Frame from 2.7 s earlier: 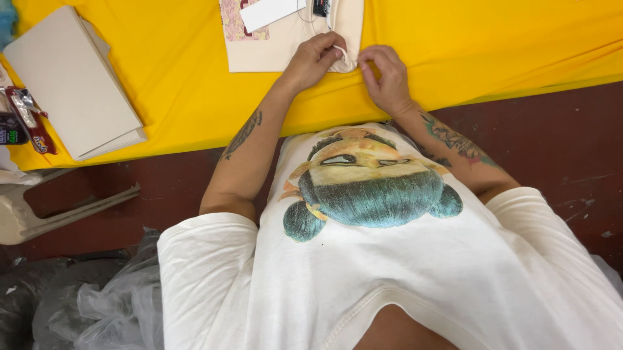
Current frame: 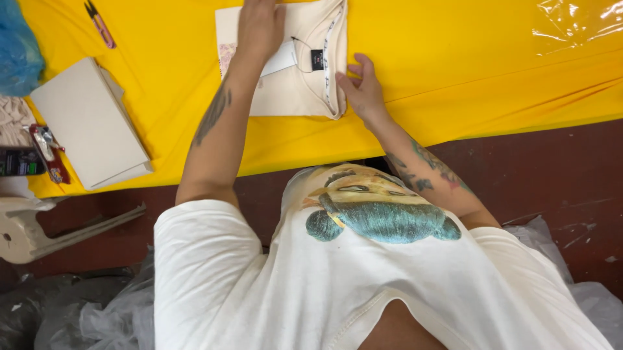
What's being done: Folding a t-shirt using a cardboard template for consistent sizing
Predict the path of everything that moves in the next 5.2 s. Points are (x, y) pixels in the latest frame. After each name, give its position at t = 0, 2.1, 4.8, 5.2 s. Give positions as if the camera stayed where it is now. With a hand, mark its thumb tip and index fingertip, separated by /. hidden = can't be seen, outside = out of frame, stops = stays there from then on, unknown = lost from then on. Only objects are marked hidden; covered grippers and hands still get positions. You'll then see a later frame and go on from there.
folded cream t-shirt with pink print: (282, 60) (330, 70) hidden hidden
right hand: (339, 76)/(355, 59) (325, 92)/(324, 75) unknown

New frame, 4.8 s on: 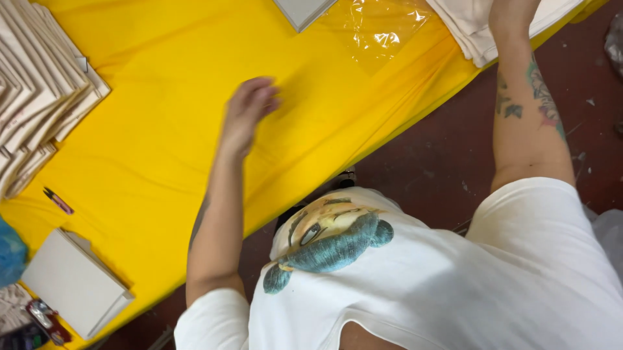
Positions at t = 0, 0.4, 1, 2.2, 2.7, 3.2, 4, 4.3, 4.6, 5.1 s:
cream t-shirt with hang tags: hidden outside (286, 294) (264, 281) (198, 221) (225, 172) (199, 187) (181, 201) stops
left hand: (268, 91)/(272, 82) outside unknown

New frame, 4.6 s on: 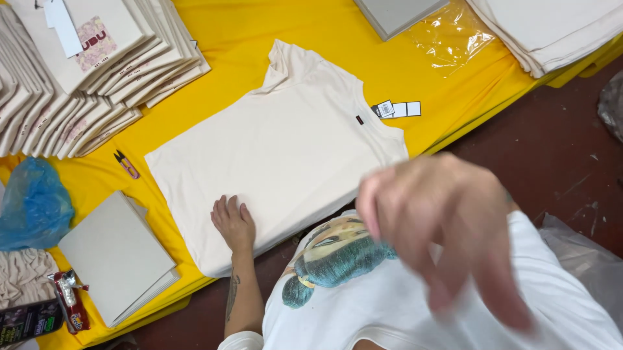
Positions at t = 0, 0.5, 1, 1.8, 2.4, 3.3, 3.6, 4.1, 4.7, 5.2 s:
left hand: (240, 204)/(233, 197) (241, 203)/(233, 196) (240, 200)/(233, 194) (245, 202)/(239, 195) (243, 202)/(236, 196) (234, 218)/(222, 211) (218, 259)/(203, 266) (216, 262)/(203, 267) (239, 220)/(223, 213) (212, 211)/(202, 200)
right hand: (492, 291)/(410, 258) (438, 311)/(388, 284) (435, 255)/(414, 242) (362, 133)/(364, 115) (361, 133)/(363, 115) (380, 124)/(381, 110) (399, 143)/(409, 124) (373, 146)/(374, 127) (346, 155)/(350, 133) (336, 137)/(338, 118)

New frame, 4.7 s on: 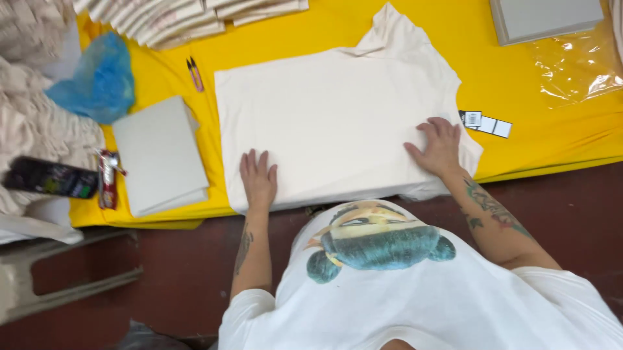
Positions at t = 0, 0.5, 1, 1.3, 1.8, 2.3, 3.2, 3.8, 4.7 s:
red cookie packet: (108, 179) (108, 179) (108, 179) (108, 179) (108, 179) (108, 179) (109, 168) (150, 121) (331, 152)
left hand: (276, 162)/(265, 149) (254, 143)/(249, 129) (203, 153)/(187, 141) (198, 166)/(171, 157) (207, 150)/(189, 137) (197, 147)/(184, 136) (115, 182)/(106, 181) (169, 138)/(167, 141) (321, 153)/(326, 149)
right hand: (406, 145)/(419, 125) (403, 123)/(415, 105) (364, 124)/(373, 107) (362, 122)/(369, 104) (353, 120)/(364, 105) (359, 122)/(370, 107) (364, 123)/(372, 107) (336, 137)/(335, 125) (343, 153)/(337, 150)

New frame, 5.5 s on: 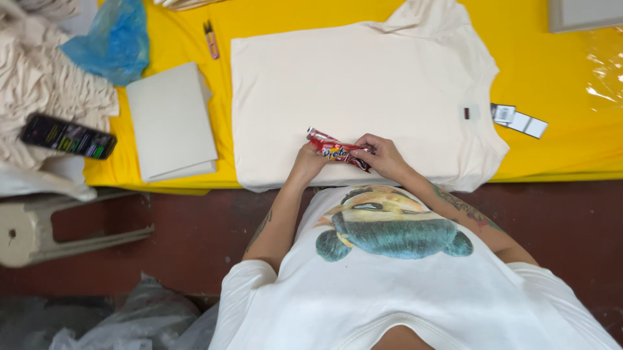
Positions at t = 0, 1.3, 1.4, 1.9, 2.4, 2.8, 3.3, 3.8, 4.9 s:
red cookie packet: (338, 151) (325, 121) (317, 127) (265, 131) (179, 128) (120, 125) stops
dark round cookie: hidden hidden hidden hidden hidden (123, 158) (215, 163) hidden hidden
left hand: (339, 151)/(336, 149) (320, 126)/(318, 114) (315, 128)/(312, 117) (276, 132)/(271, 126) (110, 122)/(110, 126) (123, 162)/(127, 165) (212, 174)/(207, 161) (361, 329)/(367, 338) (235, 196)/(234, 202)
right hand: (353, 152)/(353, 148) (336, 121)/(333, 117) (328, 124)/(324, 122) (274, 132)/(274, 131) (318, 119)/(317, 116) (375, 119)/(388, 104) (389, 123)/(401, 104) (393, 124)/(406, 103) (425, 142)/(433, 119)

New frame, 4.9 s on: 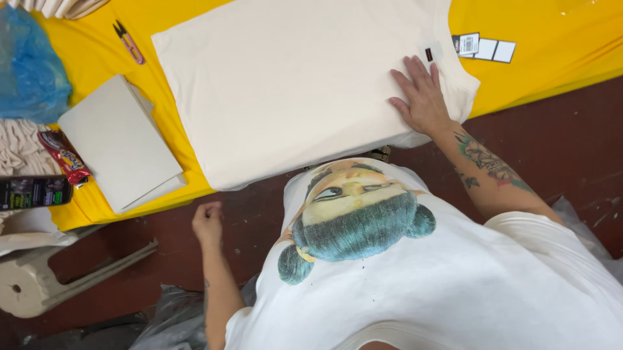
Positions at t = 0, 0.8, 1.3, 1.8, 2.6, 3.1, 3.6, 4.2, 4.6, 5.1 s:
gray cardboard sheet: (120, 143) (120, 143) (120, 143) (120, 143) (115, 147) (115, 149) (86, 140) (296, 90) (280, 85) (290, 95)
left hand: (217, 201)/(218, 208) (163, 140)/(150, 136) (162, 147)/(146, 132) (159, 143)/(149, 141) (152, 143)/(148, 139) (152, 142)/(148, 139) (108, 132)/(115, 140) (300, 138)/(313, 127) (222, 104)/(184, 95) (239, 115)/(203, 93)
right hand: (391, 98)/(394, 71) (372, 82)/(377, 55) (373, 79)/(378, 53) (374, 77)/(379, 53) (378, 78)/(385, 52) (379, 82)/(386, 56) (381, 79)/(388, 53) (355, 79)/(355, 66) (343, 79)/(336, 75) (348, 92)/(348, 64)

